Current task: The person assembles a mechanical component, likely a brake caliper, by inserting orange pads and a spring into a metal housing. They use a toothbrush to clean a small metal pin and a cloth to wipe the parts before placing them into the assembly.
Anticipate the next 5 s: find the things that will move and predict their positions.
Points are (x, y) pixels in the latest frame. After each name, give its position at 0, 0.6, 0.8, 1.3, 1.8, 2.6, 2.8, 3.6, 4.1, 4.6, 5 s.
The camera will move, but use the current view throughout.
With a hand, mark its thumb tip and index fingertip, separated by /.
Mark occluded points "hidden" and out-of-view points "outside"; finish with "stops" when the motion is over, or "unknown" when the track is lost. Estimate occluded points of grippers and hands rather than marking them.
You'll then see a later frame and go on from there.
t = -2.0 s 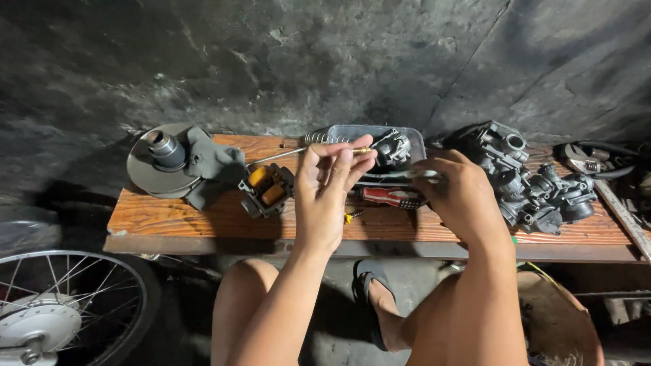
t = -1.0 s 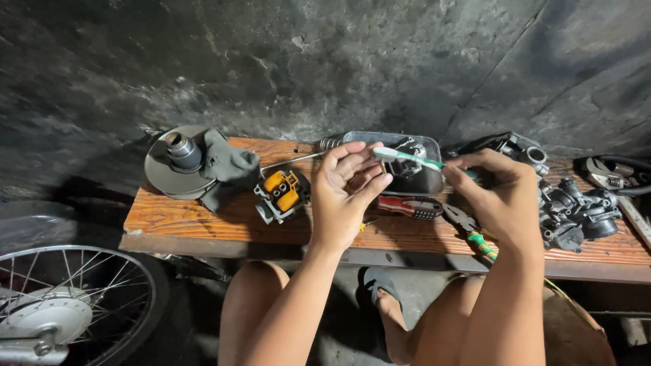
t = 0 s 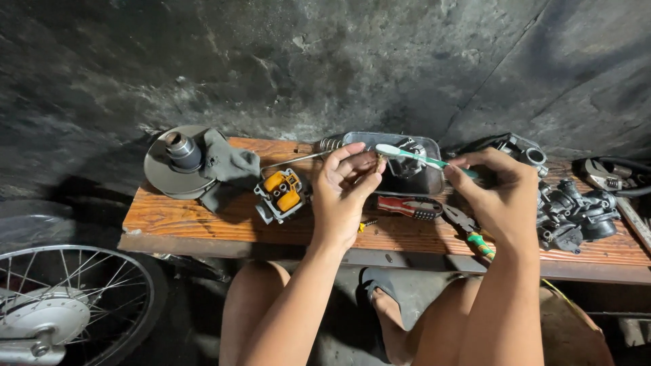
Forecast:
green and white toothbrush: (429, 161) (421, 160) (422, 167) (432, 154) (426, 167) (430, 156) (426, 176) (434, 158) (433, 159) (436, 159) (422, 180)
left hand: (378, 179)/(363, 147) (386, 177)/(384, 153) (384, 175)/(376, 142) (382, 174)/(378, 149) (385, 176)/(375, 147) (384, 174)/(375, 151) (378, 170)/(369, 146) (382, 173)/(374, 167) (381, 172)/(375, 169) (376, 168)/(371, 151) (374, 163)/(369, 149)
right hand: (452, 174)/(455, 165) (441, 174)/(447, 164) (444, 179)/(448, 170) (456, 168)/(459, 161) (451, 179)/(454, 171) (452, 173)/(458, 162) (445, 184)/(453, 170) (459, 174)/(461, 166) (459, 174)/(466, 163) (461, 174)/(466, 163) (434, 183)/(437, 176)

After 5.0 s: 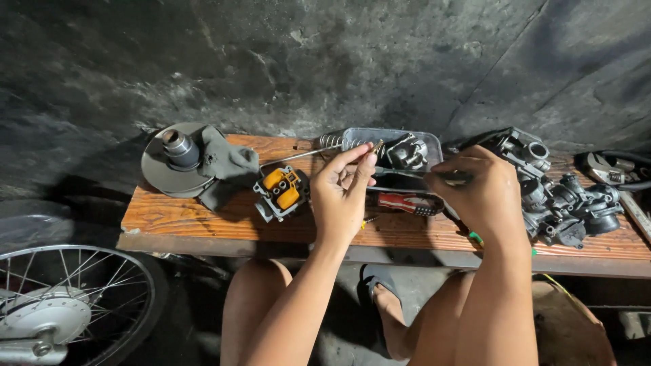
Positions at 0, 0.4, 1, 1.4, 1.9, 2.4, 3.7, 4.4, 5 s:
green and white toothbrush: (423, 176) (433, 154) (437, 147) (440, 150) (434, 156) (433, 158) (422, 178) (401, 196) (401, 196)
long brass jet pin: (377, 148) (373, 149) (380, 150) (378, 152) (376, 153) (376, 155) hidden hidden (362, 161)
left hand: (373, 159)/(368, 145) (369, 161)/(379, 154) (379, 162)/(387, 152) (379, 164)/(379, 152) (380, 163)/(379, 154) (380, 167)/(376, 152) (383, 169)/(382, 153) (385, 178)/(398, 163) (333, 169)/(338, 147)
right hand: (435, 179)/(438, 172) (457, 169)/(462, 161) (458, 161)/(466, 152) (465, 164)/(471, 155) (458, 170)/(467, 161) (456, 173)/(464, 164) (434, 184)/(440, 174) (396, 173)/(400, 164) (374, 159)/(371, 157)

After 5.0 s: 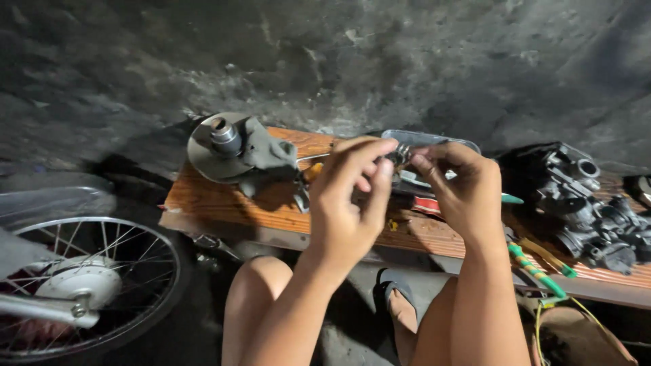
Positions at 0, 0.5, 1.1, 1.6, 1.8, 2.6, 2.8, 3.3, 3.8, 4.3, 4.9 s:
long brass jet pin: (404, 160) (323, 157) (277, 174) (265, 173) (260, 172) (237, 171) (233, 179) (232, 185) hidden hidden (263, 174)
gray cloth: (267, 153) (265, 161) (270, 180) (253, 183) (247, 187) (231, 181) (231, 192) (231, 201) (240, 202) (243, 202) (249, 189)
left hand: (387, 162)/(395, 141) (266, 178)/(262, 154) (256, 192)/(249, 159) (241, 182)/(252, 162) (236, 183)/(250, 170) (228, 185)/(237, 171) (224, 194)/(239, 172) (222, 194)/(248, 191) (234, 192)/(244, 204) (234, 191)/(247, 205) (244, 186)/(250, 165)
right hand: (417, 159)/(414, 157) (328, 171)/(339, 160) (280, 185)/(285, 168) (262, 187)/(275, 193) (258, 192)/(259, 192) (250, 184)/(240, 174) (240, 179)/(234, 170) (228, 197)/(222, 187) (246, 194)/(251, 189) (248, 186)/(253, 187) (267, 181)/(273, 173)

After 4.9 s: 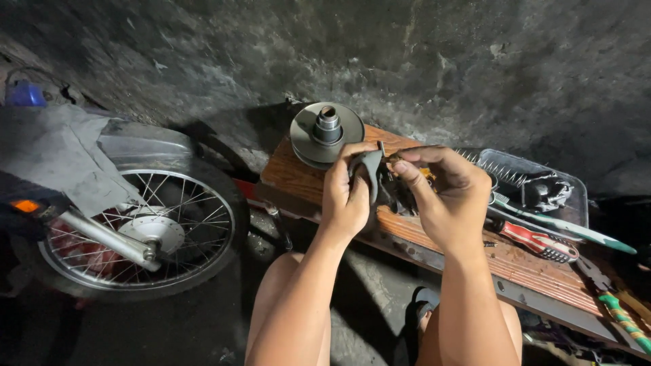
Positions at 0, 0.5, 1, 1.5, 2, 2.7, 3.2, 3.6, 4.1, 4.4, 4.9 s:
long brass jet pin: (392, 160) (390, 156) (380, 161) (403, 159) (396, 163) (427, 151) (454, 155) (429, 165) (431, 168) (434, 167) (437, 167)
gray cloth: (370, 171) (369, 173) (359, 196) (363, 164) (374, 168) (352, 155) (360, 148) (350, 149) stops
left hand: (363, 167)/(378, 148) (369, 168)/(378, 147) (366, 162)/(368, 159) (363, 160)/(365, 138) (371, 171)/(382, 155) (358, 140)/(362, 126) (374, 149)/(369, 123) (418, 164)/(426, 159) (423, 165)/(431, 161) stops
right hand: (394, 167)/(401, 161) (397, 161)/(400, 154) (390, 167)/(394, 163) (395, 164)/(400, 151) (387, 168)/(389, 159) (442, 147)/(441, 144) (447, 162)/(452, 145) (428, 178)/(434, 167) stops

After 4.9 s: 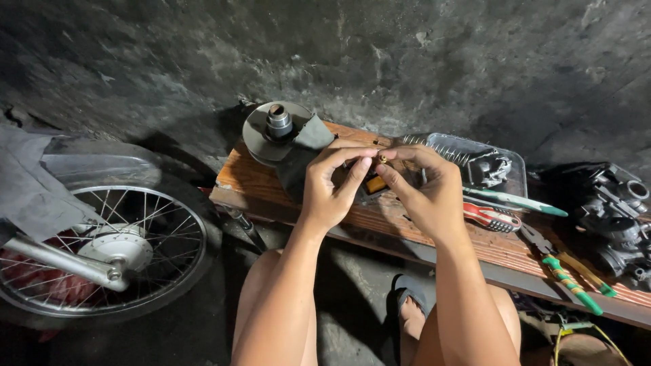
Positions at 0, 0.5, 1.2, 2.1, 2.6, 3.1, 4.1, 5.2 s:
left hand: (370, 161)/(377, 154) (370, 158)/(379, 155) (388, 167)/(379, 159) (388, 166)/(377, 161) (379, 168)/(388, 164) (394, 173)/(380, 164) (399, 178)/(400, 161) (395, 176)/(381, 178)
right hand: (376, 169)/(382, 157) (381, 164)/(386, 156) (368, 206)/(394, 138) (347, 205)/(409, 148) (351, 211)/(404, 150) (357, 208)/(412, 155) (358, 206)/(409, 154) (360, 206)/(401, 156)

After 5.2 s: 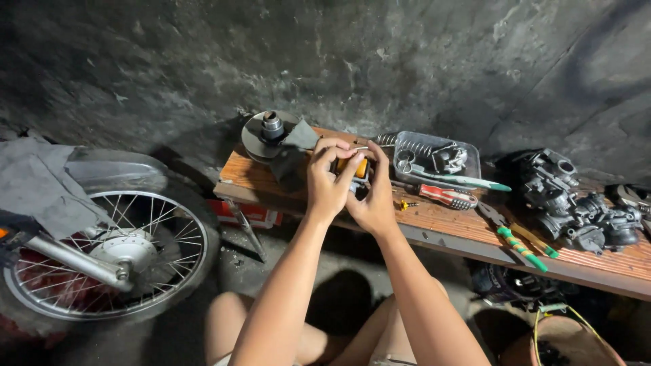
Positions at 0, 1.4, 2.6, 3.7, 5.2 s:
green and white toothbrush: (461, 180) (461, 180) (461, 180) (469, 182) (470, 191)
small brass jet: hidden hidden hidden (428, 166) (413, 162)
left hand: (364, 156)/(354, 160) (354, 181)/(343, 147) (392, 190)/(394, 192) (433, 168)/(434, 160) (420, 166)/(414, 158)
right hand: (340, 187)/(369, 144) (363, 192)/(382, 145) (497, 196)/(533, 182) (483, 188)/(497, 192) (504, 201)/(497, 198)

